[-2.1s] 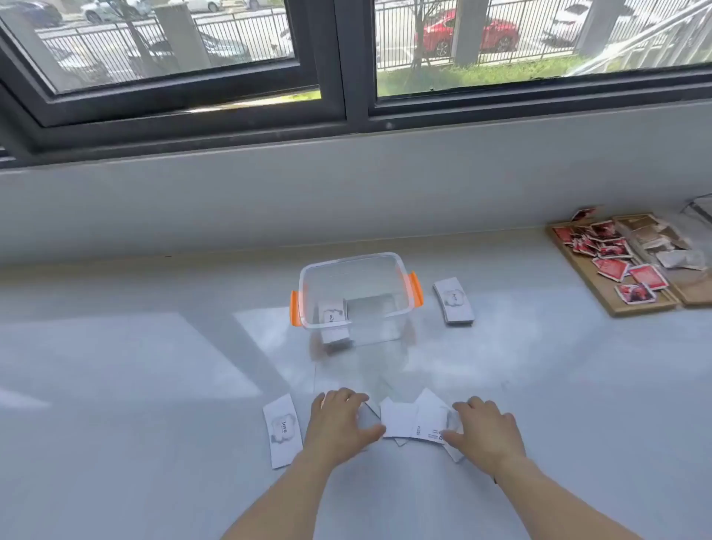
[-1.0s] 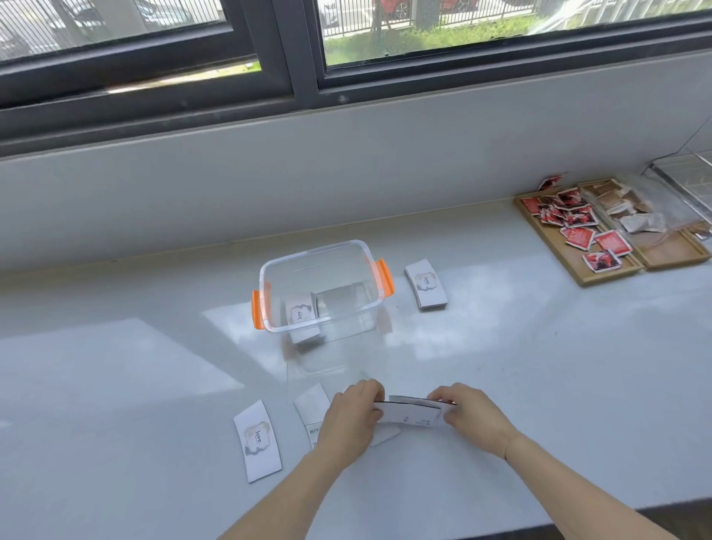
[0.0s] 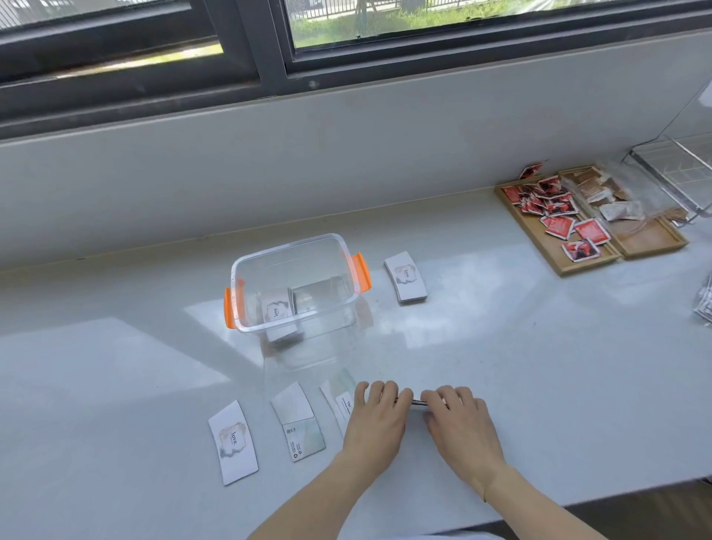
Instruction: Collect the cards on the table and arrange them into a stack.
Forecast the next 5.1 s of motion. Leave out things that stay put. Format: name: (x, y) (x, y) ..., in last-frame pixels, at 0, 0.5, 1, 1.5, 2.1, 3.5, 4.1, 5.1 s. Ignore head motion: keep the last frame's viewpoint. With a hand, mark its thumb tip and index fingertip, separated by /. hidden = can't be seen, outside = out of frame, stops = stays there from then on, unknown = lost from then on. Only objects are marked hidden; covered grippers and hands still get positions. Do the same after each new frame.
bunch of white cards: (418, 403) (418, 404) (417, 403) (416, 400) (412, 402) (375, 399) stops
white and pale green card: (297, 422) (297, 422) (297, 422) (297, 422) (297, 422) (306, 381) hidden hidden
white and pale green card: (344, 404) (344, 404) (347, 399) (392, 381) hidden hidden hidden hidden
left hand: (383, 432)/(398, 411) (350, 410)/(368, 372) (336, 389)/(336, 377) (368, 391)/(396, 382) (390, 409)/(410, 390) (287, 383)/(299, 374) (338, 414)/(370, 388) (239, 447)/(275, 415)
right hand: (435, 423)/(430, 409) (425, 426)/(417, 398) (417, 420)/(413, 385) (413, 416)/(420, 368) (423, 423)/(417, 388) (376, 419)/(371, 378) (376, 413)/(370, 371) (379, 413)/(371, 386)

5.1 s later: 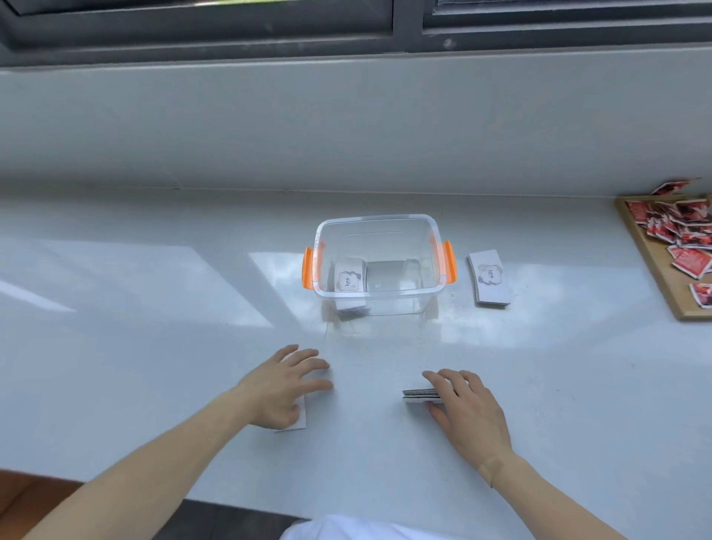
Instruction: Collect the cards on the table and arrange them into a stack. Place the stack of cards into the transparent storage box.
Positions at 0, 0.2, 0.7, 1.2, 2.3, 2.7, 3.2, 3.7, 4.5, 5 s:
bunch of white cards: (432, 396) (432, 397) (433, 396) (433, 395) (438, 396) (442, 394) (468, 399) (474, 393) (502, 322) (489, 271)
white card with grey emblem: (289, 406) (286, 397) (297, 393) (405, 374) hidden hidden hidden hidden hidden hidden
left hand: (294, 402)/(330, 381) (275, 393)/(311, 377) (293, 379)/(304, 367) (382, 365)/(396, 360) (414, 406)/(430, 390) (430, 404)/(433, 388) (456, 409)/(453, 393) (453, 396)/(451, 380) (493, 333)/(483, 315) (487, 278)/(477, 264)
right hand: (435, 411)/(433, 382) (435, 411)/(433, 385) (431, 410)/(433, 379) (425, 409)/(434, 357) (440, 409)/(438, 379) (456, 402)/(456, 389) (486, 414)/(484, 402) (491, 398)/(483, 379) (511, 323)/(514, 320) (501, 275)/(500, 269)

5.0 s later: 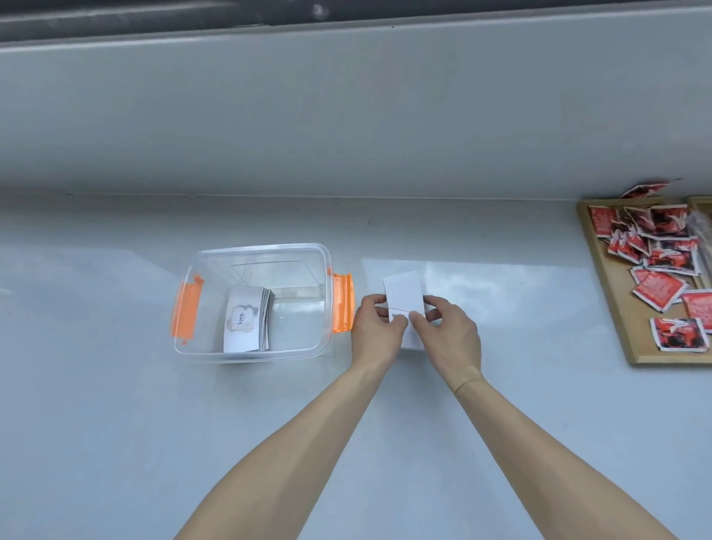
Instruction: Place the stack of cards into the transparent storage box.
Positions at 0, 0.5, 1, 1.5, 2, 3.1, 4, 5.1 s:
bunch of white cards: (405, 306) (405, 306) (408, 327) (388, 406) (315, 481) (295, 459) (299, 470) (311, 468)
small stack of white emblem cards: (409, 315) (409, 315) (420, 312) (396, 392) hidden hidden hidden hidden
left hand: (400, 317)/(391, 298) (400, 306)/(386, 296) (394, 325)/(399, 327) (381, 436)/(363, 372) (299, 494)/(308, 458) (246, 477)/(239, 417) (283, 462)/(297, 423) (295, 485)/(302, 451)
right hand: (416, 313)/(421, 302) (411, 307)/(437, 287) (400, 325)/(420, 308) (399, 432)/(393, 388) (343, 497)/(315, 463) (297, 488)/(303, 452) (307, 495)/(305, 462) (322, 513)/(360, 440)

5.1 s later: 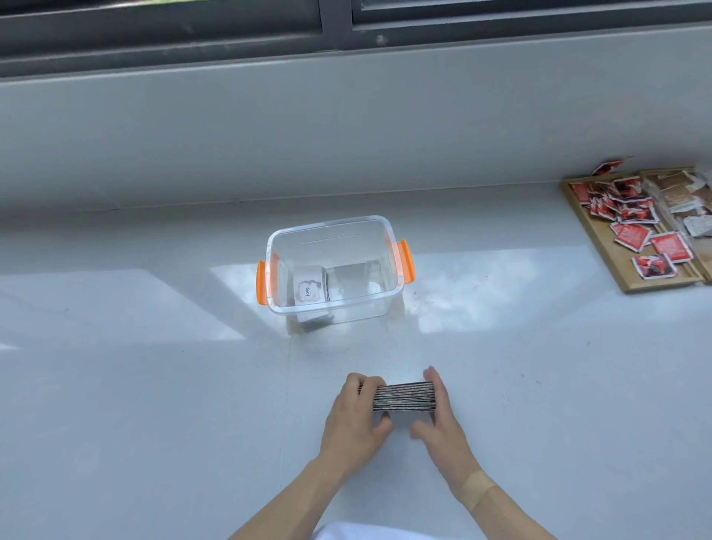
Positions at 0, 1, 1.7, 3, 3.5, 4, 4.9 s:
bunch of white cards: (398, 396) (385, 395) (386, 378) (384, 379) (392, 383) (381, 380) (372, 342)
left hand: (385, 415)/(385, 388) (382, 412)/(381, 384) (379, 392)/(385, 351) (396, 408)/(360, 347) (399, 413)/(385, 355) (369, 406)/(361, 348) (362, 342)/(360, 323)
right hand: (418, 425)/(436, 366) (397, 403)/(393, 386) (384, 391)/(384, 365) (376, 393)/(381, 369) (378, 397)/(377, 365) (382, 397)/(384, 373) (370, 352)/(378, 317)

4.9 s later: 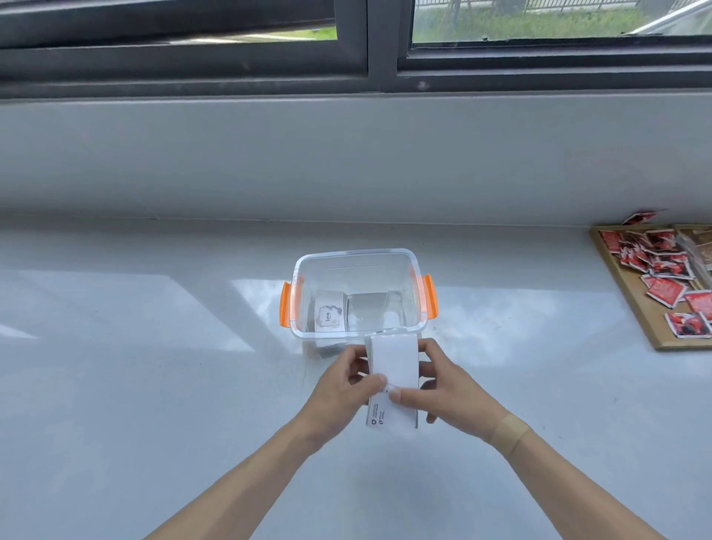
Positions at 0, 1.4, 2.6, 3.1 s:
bunch of white cards: (393, 380) (390, 308) stops
left hand: (383, 379)/(381, 358) (384, 304)/(384, 311) (378, 312)/(382, 314) (379, 311)/(377, 311)
right hand: (391, 391)/(400, 354) (410, 257)/(406, 242) stops

